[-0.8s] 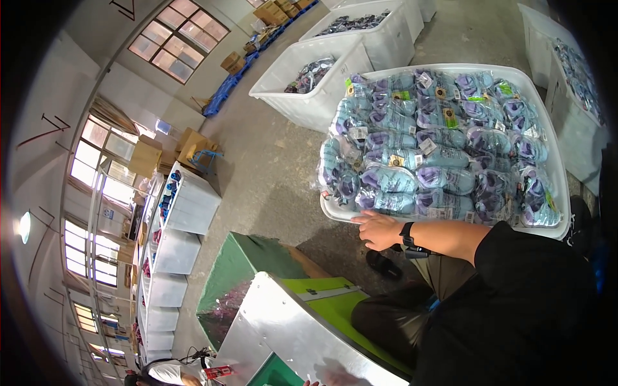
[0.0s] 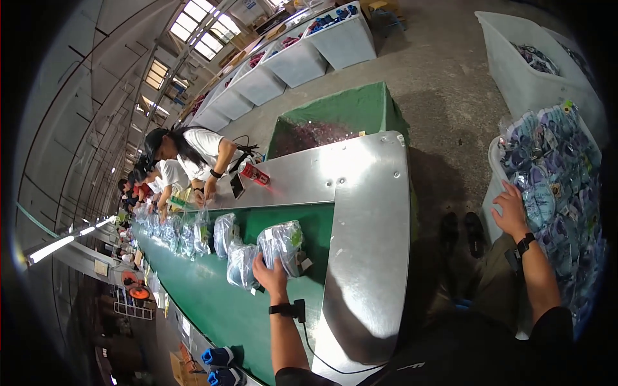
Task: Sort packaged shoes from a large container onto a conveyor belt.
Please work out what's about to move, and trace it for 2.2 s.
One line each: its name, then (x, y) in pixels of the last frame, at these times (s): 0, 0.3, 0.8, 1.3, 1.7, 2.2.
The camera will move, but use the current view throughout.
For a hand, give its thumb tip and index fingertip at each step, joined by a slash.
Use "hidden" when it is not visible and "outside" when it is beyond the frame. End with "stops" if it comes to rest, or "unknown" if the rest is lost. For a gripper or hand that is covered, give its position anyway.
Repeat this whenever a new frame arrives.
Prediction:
bagged pair of light blue and purple shoes: (281, 247) (287, 245) (324, 275) (362, 263) (454, 296) (516, 229)
left hand: (275, 259)/(259, 254) (280, 258)/(280, 260) (300, 290)/(293, 275) (334, 275)/(340, 262) (424, 288)/(432, 260) (409, 253)/(412, 242)
right hand: (495, 210)/(498, 206) (497, 211)/(499, 206) (495, 211)/(496, 206) (494, 208)/(496, 201) (477, 240)/(466, 235) (539, 200)/(534, 192)

